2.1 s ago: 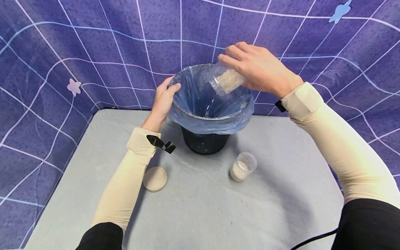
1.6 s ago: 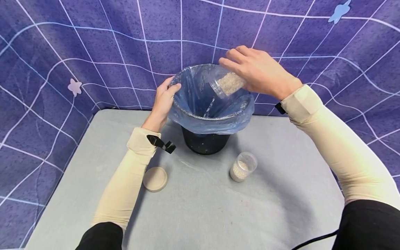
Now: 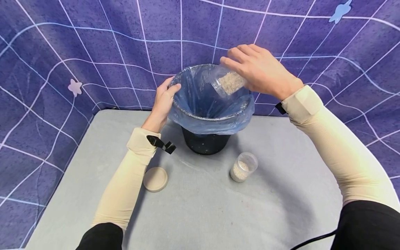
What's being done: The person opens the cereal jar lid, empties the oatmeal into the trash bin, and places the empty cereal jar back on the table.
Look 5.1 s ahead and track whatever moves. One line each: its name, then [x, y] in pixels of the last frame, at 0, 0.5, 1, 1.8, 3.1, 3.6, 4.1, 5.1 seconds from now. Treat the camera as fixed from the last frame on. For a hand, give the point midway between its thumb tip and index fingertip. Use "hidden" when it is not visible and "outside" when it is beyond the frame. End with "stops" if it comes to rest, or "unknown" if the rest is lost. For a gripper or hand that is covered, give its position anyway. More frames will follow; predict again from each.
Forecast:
large clear plastic cereal jar: [228, 78] [225, 81] [225, 82] [228, 78] [224, 81] [224, 81] [219, 78] [219, 78]
right hand: [229, 68] [225, 70] [226, 71] [227, 67] [222, 68] [224, 68] [218, 64] [218, 67]

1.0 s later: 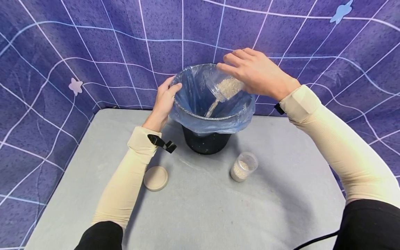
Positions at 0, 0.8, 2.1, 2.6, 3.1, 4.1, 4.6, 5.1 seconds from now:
right hand: [227, 71] [228, 67] [223, 67] [225, 68] [219, 63] [220, 66] stops

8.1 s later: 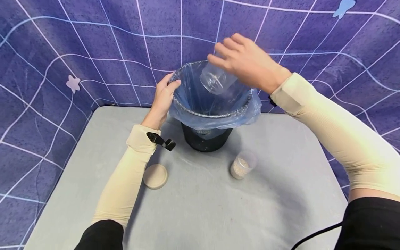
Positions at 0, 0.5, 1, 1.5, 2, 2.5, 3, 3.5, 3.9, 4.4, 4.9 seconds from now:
large clear plastic cereal jar: [219, 74] [218, 75] [223, 83] [220, 80] [223, 85] [226, 84] [228, 79] [239, 73] [248, 75] [273, 88] [280, 119]
right hand: [217, 62] [217, 63] [220, 71] [219, 66] [223, 74] [227, 74] [230, 76] [238, 72] [247, 77] [267, 93] [269, 122]

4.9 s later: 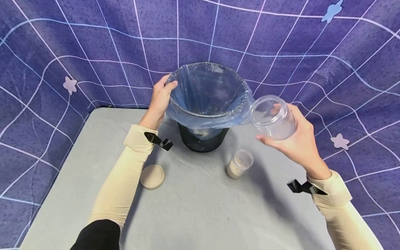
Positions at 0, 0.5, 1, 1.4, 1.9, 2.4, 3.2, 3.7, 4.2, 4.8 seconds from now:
large clear plastic cereal jar: [273, 118] [271, 139] [250, 151] [226, 156] [208, 162] [203, 165] [195, 168] stops
right hand: [263, 121] [257, 142] [239, 152] [216, 157] [197, 165] [191, 166] [187, 168] [187, 169] [186, 170] [192, 171]

